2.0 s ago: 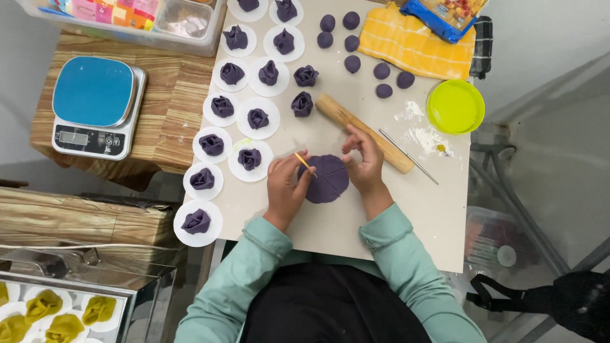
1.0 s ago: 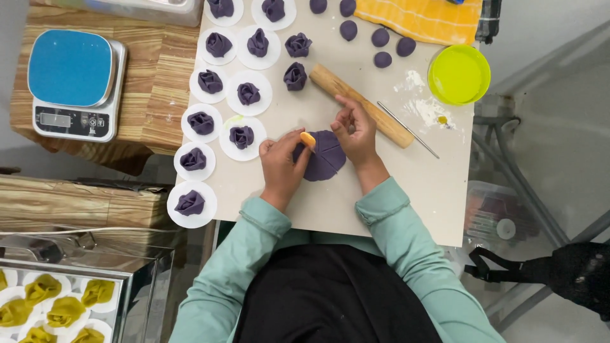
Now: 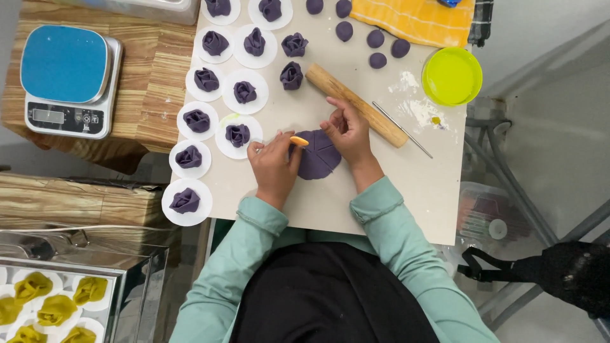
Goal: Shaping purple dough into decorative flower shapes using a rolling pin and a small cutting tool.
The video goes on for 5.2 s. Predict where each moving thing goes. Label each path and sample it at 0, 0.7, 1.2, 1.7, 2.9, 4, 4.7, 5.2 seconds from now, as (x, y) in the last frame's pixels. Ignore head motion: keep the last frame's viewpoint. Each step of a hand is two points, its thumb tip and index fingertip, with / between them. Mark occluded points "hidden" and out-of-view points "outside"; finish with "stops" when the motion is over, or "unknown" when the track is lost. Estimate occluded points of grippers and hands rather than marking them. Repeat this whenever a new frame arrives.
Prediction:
orange plastic dough scraper: (296, 141) (277, 134) (271, 134) (272, 129) (277, 133) (304, 148) (315, 156) (314, 164)
left hand: (299, 144)/(296, 136) (279, 135)/(274, 130) (281, 136)/(281, 142) (282, 135)/(282, 135) (291, 137)/(289, 132) (308, 157)/(304, 158) (312, 161)/(310, 161) (306, 172)/(305, 171)

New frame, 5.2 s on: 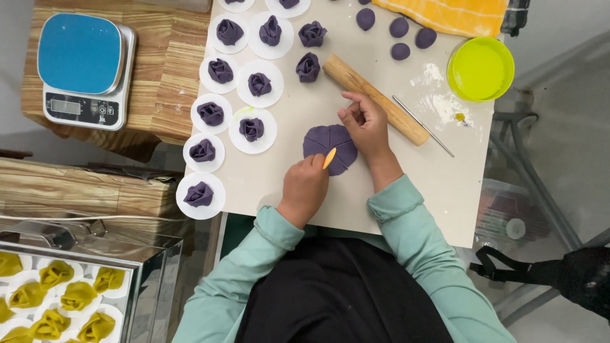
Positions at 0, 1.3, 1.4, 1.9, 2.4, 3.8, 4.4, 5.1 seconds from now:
orange plastic dough scraper: (329, 159) (364, 160) (385, 176) (408, 171) stops
left hand: (320, 168)/(319, 166) (348, 166)/(347, 155) (369, 183)/(356, 145) (305, 136)/(314, 130) (312, 138)/(314, 131) (320, 135)/(320, 134) (318, 135)/(319, 135) (317, 143)/(320, 132)
right hand: (339, 109)/(343, 95) (358, 171)/(360, 146) (386, 184)/(386, 158) (369, 152)/(381, 133) (322, 134)/(325, 126) (322, 131)/(327, 130) (321, 136)/(325, 132) (321, 137)/(321, 136)

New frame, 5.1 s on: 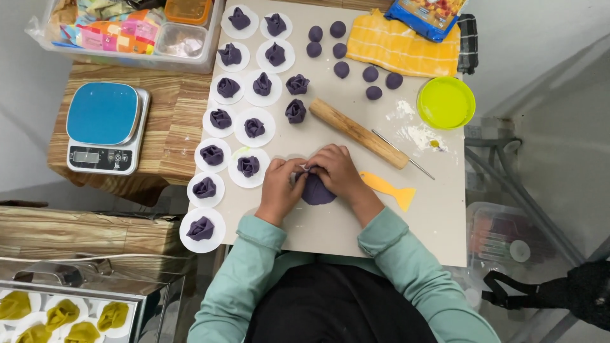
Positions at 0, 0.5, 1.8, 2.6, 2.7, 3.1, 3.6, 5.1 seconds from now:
left hand: (305, 174)/(306, 163) (303, 175)/(305, 167) (312, 182)/(311, 180) (315, 187)/(312, 186) (314, 187)/(312, 186) (313, 187)/(309, 181) (318, 182)/(314, 176) (306, 182)/(312, 166)
right hand: (308, 168)/(308, 168) (307, 171)/(305, 166) (311, 171)/(312, 171) (311, 174)/(311, 172) (312, 173)/(313, 172) (313, 172)/(313, 170) (319, 170)/(319, 169) (333, 161)/(335, 157)

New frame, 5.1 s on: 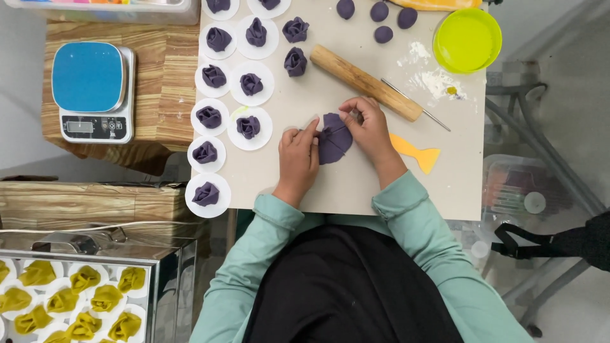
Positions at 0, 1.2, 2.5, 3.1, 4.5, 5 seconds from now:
orange plastic dough scraper: (416, 152) (416, 152) (382, 160) (339, 186) (385, 152) (392, 157)
left hand: (312, 139)/(317, 120) (305, 140)/(308, 123) (309, 147)/(308, 143) (308, 147)/(308, 142) (326, 154)/(322, 153) (326, 157)/(323, 153)
right hand: (340, 113)/(342, 110) (327, 164)/(334, 160) (386, 164)/(386, 159) (338, 195)/(341, 195) (405, 168)/(393, 162) (326, 150)/(334, 150)

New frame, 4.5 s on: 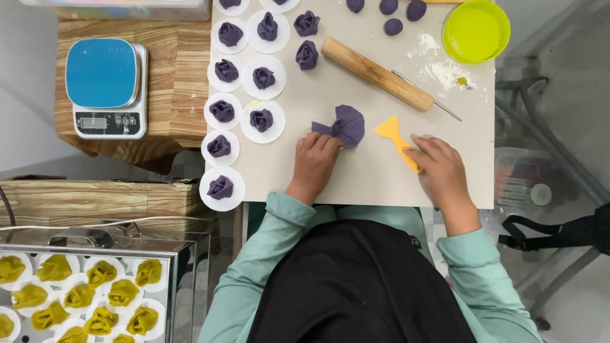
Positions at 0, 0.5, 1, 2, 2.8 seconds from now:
left hand: (340, 146)/(337, 146) (341, 148)/(338, 145) (332, 145)/(334, 142) (325, 132)/(327, 129) (322, 134)/(326, 129)
right hand: (419, 158)/(407, 152) (340, 142)/(348, 142) (347, 142)/(352, 140) (346, 128)/(348, 125) (353, 126)/(351, 125)

